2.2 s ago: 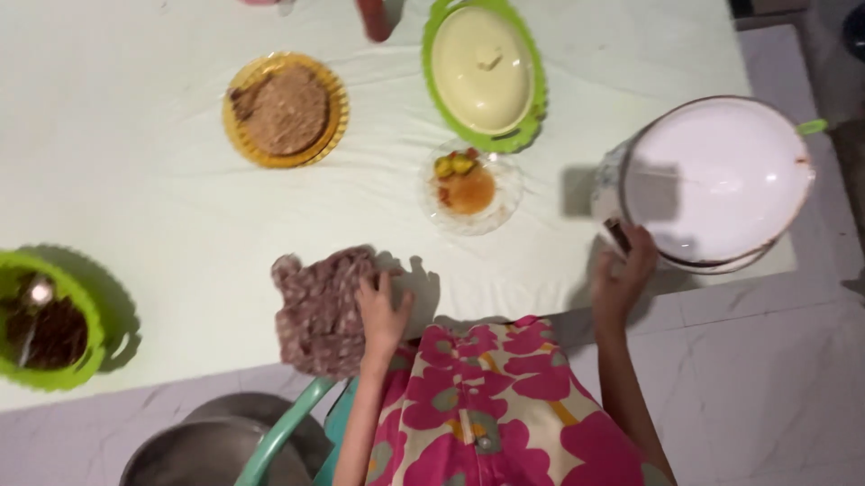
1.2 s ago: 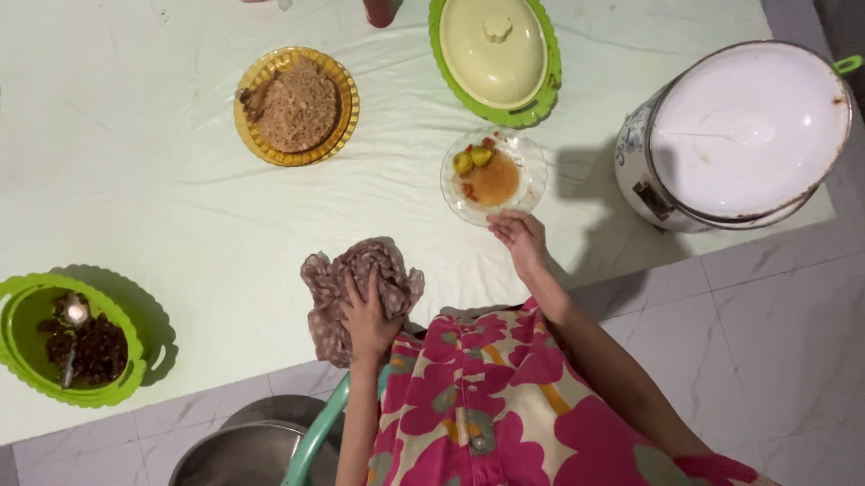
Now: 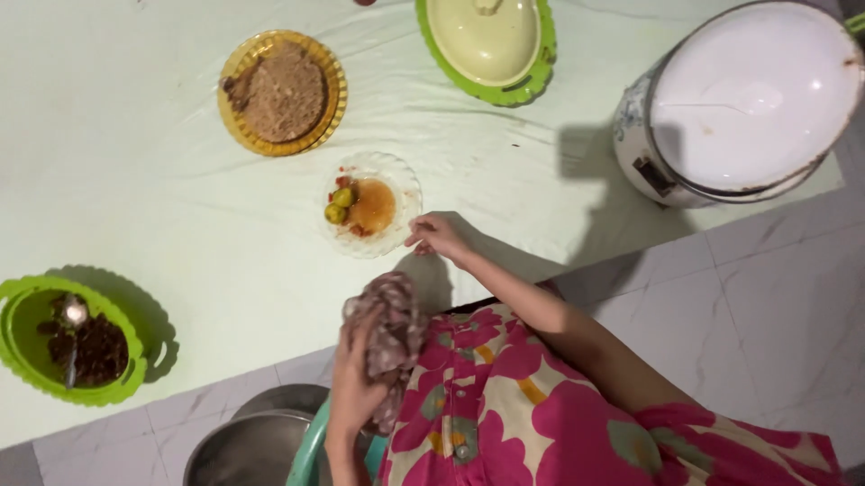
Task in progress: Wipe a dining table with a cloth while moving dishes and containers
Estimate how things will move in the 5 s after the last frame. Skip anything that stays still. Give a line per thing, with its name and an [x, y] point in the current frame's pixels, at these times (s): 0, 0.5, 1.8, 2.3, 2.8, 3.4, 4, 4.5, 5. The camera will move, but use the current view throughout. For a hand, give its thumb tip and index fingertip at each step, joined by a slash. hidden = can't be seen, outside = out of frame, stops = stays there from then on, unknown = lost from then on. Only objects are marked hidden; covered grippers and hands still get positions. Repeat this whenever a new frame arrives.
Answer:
brown dotted cloth: [385, 337] [504, 250] outside [580, 68] [535, 180] [606, 214] [830, 253] outside outside
left hand: [398, 370]/[380, 307] [505, 283]/[530, 222] [665, 19]/outside [617, 83]/[611, 71] [566, 195]/[563, 160] [688, 230]/[749, 216] [847, 303]/[851, 201] [832, 280]/outside [852, 130]/outside
right hand: [415, 230]/[409, 224] [642, 202]/[632, 197] [657, 190]/[634, 190] [660, 190]/[632, 193] [662, 191]/[639, 197] [693, 252]/[646, 246] [800, 264]/[772, 279] [821, 272]/[864, 250] outside

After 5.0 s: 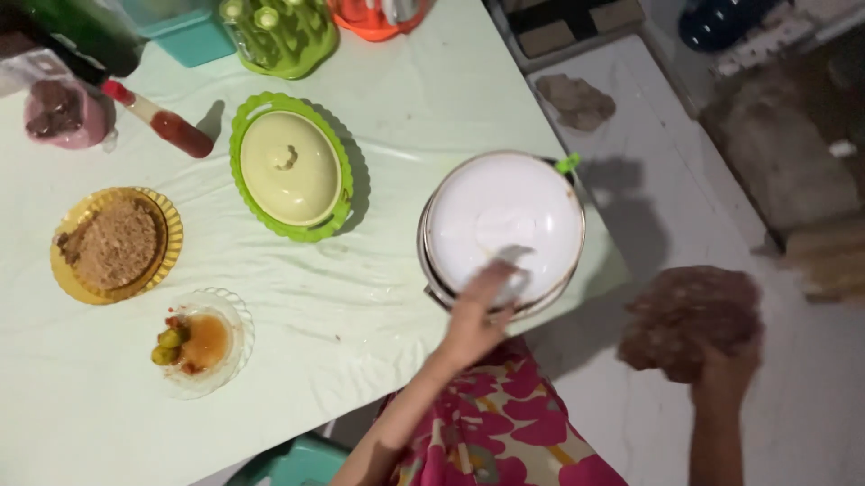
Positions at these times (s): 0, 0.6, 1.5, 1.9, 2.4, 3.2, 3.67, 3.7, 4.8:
brown dotted cloth: [689, 321] [448, 76] [449, 138] [510, 128] [440, 116] [440, 136] [528, 121] stops
left hand: [517, 292]/[524, 268] [411, 223]/[411, 221] [409, 225]/[406, 228] [409, 226]/[409, 230] [408, 229]/[410, 232] stops
right hand: [686, 328]/[733, 304] [460, 95]/[429, 81] [447, 181]/[447, 174] [512, 153]/[513, 154] [419, 157]/[417, 148] [431, 164]/[420, 151] [512, 143]/[510, 126] [518, 143]/[517, 126] [510, 140]/[502, 109]

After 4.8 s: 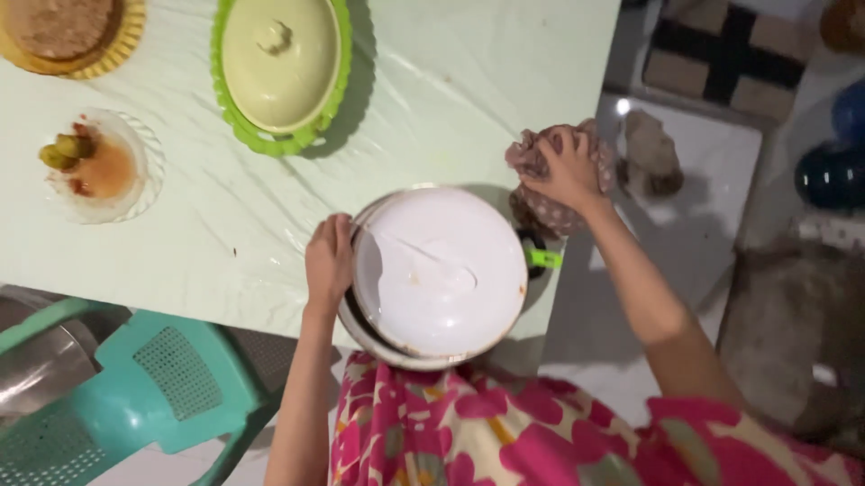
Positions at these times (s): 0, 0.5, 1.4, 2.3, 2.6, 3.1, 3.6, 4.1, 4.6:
brown dotted cloth: [560, 175] [547, 318] [297, 363] [175, 276] [134, 285] [256, 243] [111, 127] outside [67, 265]
small glass plate with sauce and limes: [104, 166] [104, 166] [104, 166] [104, 166] [104, 166] [85, 178] outside outside outside
left hand: [339, 212]/[348, 219] [261, 322]/[288, 307] outside/[198, 476] [71, 314]/[86, 299] [64, 242]/[61, 235] [66, 225]/[67, 210] outside outside outside
right hand: [521, 178]/[538, 140] [520, 314]/[536, 285] [291, 368]/[297, 345] [140, 309]/[124, 265] [138, 311]/[128, 252] [248, 226]/[276, 206] [95, 127]/[71, 79] outside [68, 258]/[34, 237]

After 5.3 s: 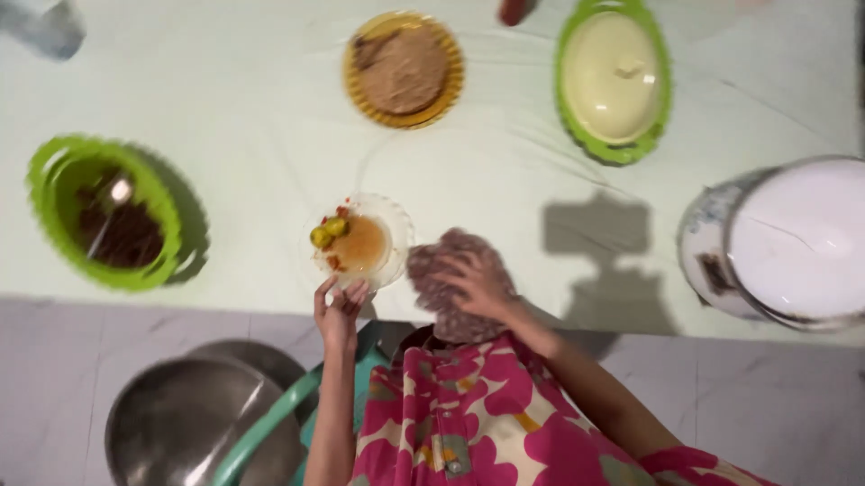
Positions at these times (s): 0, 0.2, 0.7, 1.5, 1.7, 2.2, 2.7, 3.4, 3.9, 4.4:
brown dotted cloth: [457, 281] [553, 267] [614, 292] [637, 277] [640, 274] [640, 272] [635, 263] [647, 312] [600, 370] [851, 462]
small glass plate with sauce and limes: [358, 243] [381, 227] [389, 211] stops
green oval dish with cream lid: [612, 78] [612, 78] [612, 78] [619, 82] [664, 85] [754, 100] [744, 95] stops
left hand: [337, 290]/[333, 277] [357, 274]/[354, 262] [413, 254]/[412, 253] [609, 146]/[579, 117] [642, 147]/[613, 112] [705, 168]/[694, 133] [567, 233]/[568, 224] [520, 291]/[531, 280] [593, 380]/[597, 351] [693, 387]/[693, 383]
right hand: [451, 296]/[432, 275] [544, 267]/[540, 241] [610, 287]/[619, 257] [622, 294]/[629, 260] [625, 288]/[632, 258] [621, 287]/[627, 253] [625, 280]/[628, 248] [591, 342]/[604, 328] [559, 413]/[576, 406] outside/[794, 473]

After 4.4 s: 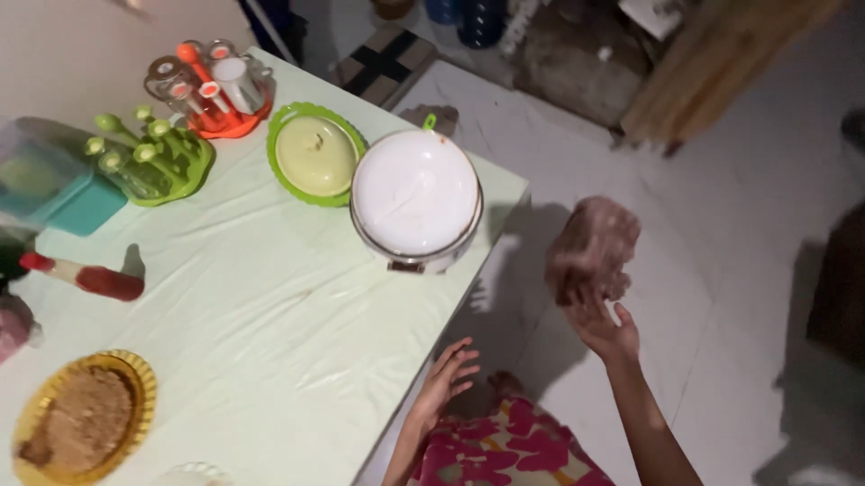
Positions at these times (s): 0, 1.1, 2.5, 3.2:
brown dotted cloth: [592, 251] [565, 205] stops
left hand: [460, 352]/[469, 341] outside outside outside
right hand: [611, 305]/[592, 290] [482, 454]/[464, 466] outside [593, 477]/outside

